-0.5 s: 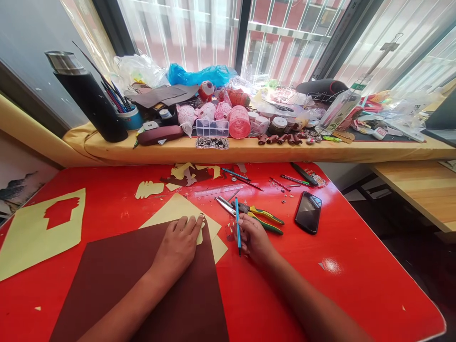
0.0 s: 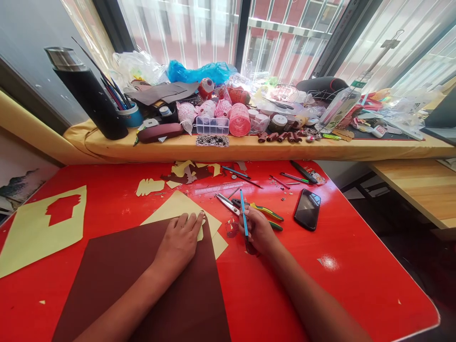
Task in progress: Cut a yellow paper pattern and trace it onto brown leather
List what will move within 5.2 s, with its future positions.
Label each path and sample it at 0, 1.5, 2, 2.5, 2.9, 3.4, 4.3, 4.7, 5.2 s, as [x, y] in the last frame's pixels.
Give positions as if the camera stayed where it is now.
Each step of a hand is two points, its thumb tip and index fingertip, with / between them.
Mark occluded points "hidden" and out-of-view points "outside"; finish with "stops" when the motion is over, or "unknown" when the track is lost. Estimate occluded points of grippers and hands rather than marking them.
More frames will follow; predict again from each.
blue pencil: [244, 215] [247, 252] [236, 255] [241, 259] [242, 235] [258, 203] [220, 199] stops
black-handled metal scissors: [239, 213] [239, 214] [239, 214] [239, 214] [239, 214] [239, 205] [232, 199] stops
right hand: [241, 211]/[245, 216] [243, 242]/[246, 252] [238, 246]/[237, 254] [241, 248]/[230, 259] [236, 226]/[232, 237] [250, 194]/[248, 208] [210, 193]/[208, 204] [208, 195]/[207, 208] [206, 195]/[206, 209]

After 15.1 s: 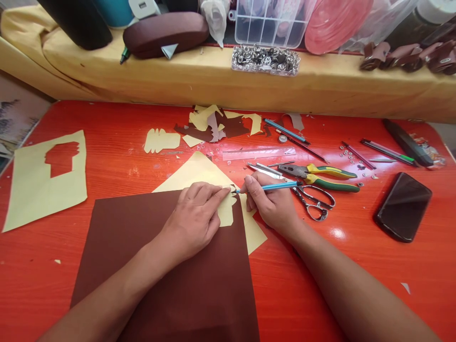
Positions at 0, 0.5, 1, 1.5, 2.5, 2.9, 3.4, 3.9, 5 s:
blue pencil: [265, 187] [266, 186] [268, 184] [280, 182] [335, 153] stops
blue pencil: [287, 131] [287, 131] [287, 131] [287, 131] [287, 131] [287, 132] [300, 120] [293, 170] [282, 220]
right hand: [245, 177]/[242, 195] [247, 174]/[244, 194] [249, 171]/[245, 192] [262, 166]/[254, 186] [331, 153]/[338, 152] [305, 141]/[307, 135] [303, 152]/[311, 158] [288, 203]/[284, 211] [257, 203]/[254, 220]

